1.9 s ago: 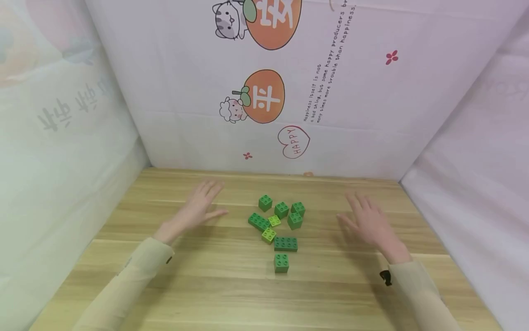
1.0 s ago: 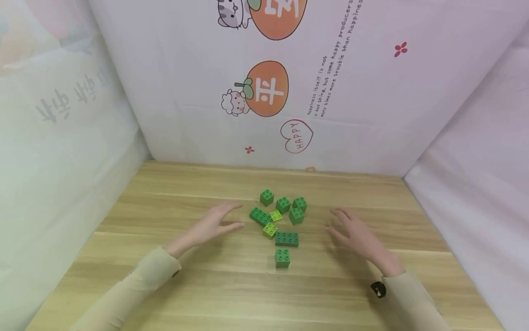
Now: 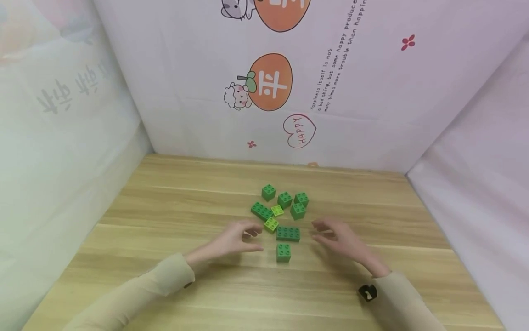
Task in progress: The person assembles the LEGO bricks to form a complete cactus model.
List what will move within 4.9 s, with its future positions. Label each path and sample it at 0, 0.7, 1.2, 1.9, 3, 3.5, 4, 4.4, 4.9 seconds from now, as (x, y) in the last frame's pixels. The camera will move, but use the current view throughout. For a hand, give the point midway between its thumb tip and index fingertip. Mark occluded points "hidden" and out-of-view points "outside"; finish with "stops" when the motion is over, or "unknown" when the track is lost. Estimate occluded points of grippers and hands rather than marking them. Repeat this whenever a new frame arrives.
green square LEGO brick: (283, 253) (283, 253) (283, 253) (284, 252) (282, 252) (276, 247) stops
left hand: (270, 240) (282, 247) (286, 250) (288, 251) (288, 252) (282, 248) stops
right hand: (320, 231) (312, 233) (308, 233) (304, 233) (303, 234) (303, 234) stops

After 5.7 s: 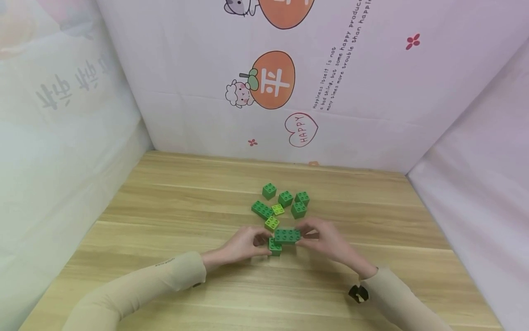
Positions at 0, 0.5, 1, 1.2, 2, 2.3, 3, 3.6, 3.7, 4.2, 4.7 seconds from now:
right hand: (304, 237) (301, 240) (300, 242) (299, 243) (298, 244) (298, 243) (292, 242) stops

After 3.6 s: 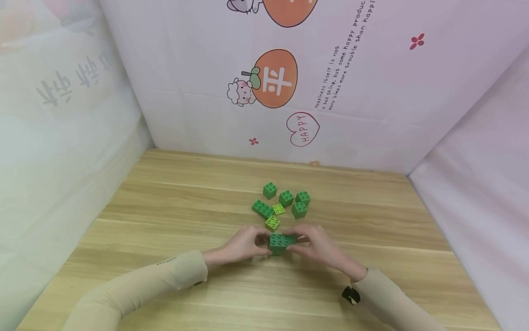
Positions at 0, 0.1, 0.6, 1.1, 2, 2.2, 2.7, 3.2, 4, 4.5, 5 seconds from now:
right hand: (293, 242) (293, 242) (293, 242) (293, 244) (293, 243) (293, 243) (292, 244) (293, 243) (293, 242) (297, 227) (291, 226)

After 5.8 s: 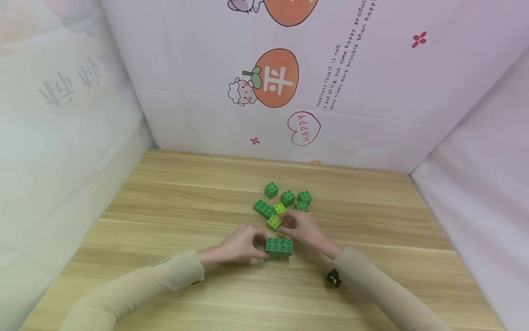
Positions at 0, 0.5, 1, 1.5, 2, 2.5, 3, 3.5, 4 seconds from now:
lime green square LEGO brick: (274, 222) (274, 222) (275, 223) (275, 222) (279, 219) (280, 220) (279, 225) (279, 229) (277, 235)
right hand: (286, 224) (283, 225) (282, 226) (284, 224) (289, 221) (290, 221) (289, 225) (288, 231) (286, 237)

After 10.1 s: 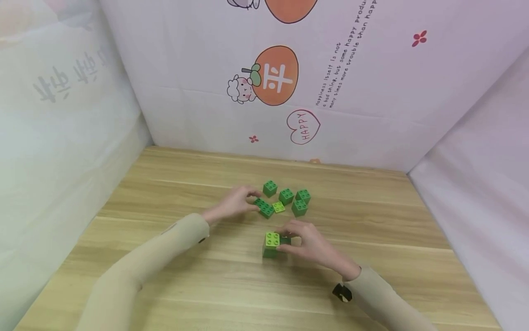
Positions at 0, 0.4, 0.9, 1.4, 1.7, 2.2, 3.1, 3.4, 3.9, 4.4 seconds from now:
green long LEGO brick: (264, 208) (264, 208) (264, 208) (264, 209) (263, 208) (261, 209) (264, 221) (265, 227) (267, 232) (268, 234)
left hand: (269, 202) (269, 204) (269, 205) (269, 207) (267, 207) (265, 208) (267, 219) (268, 225) (270, 231) (273, 232)

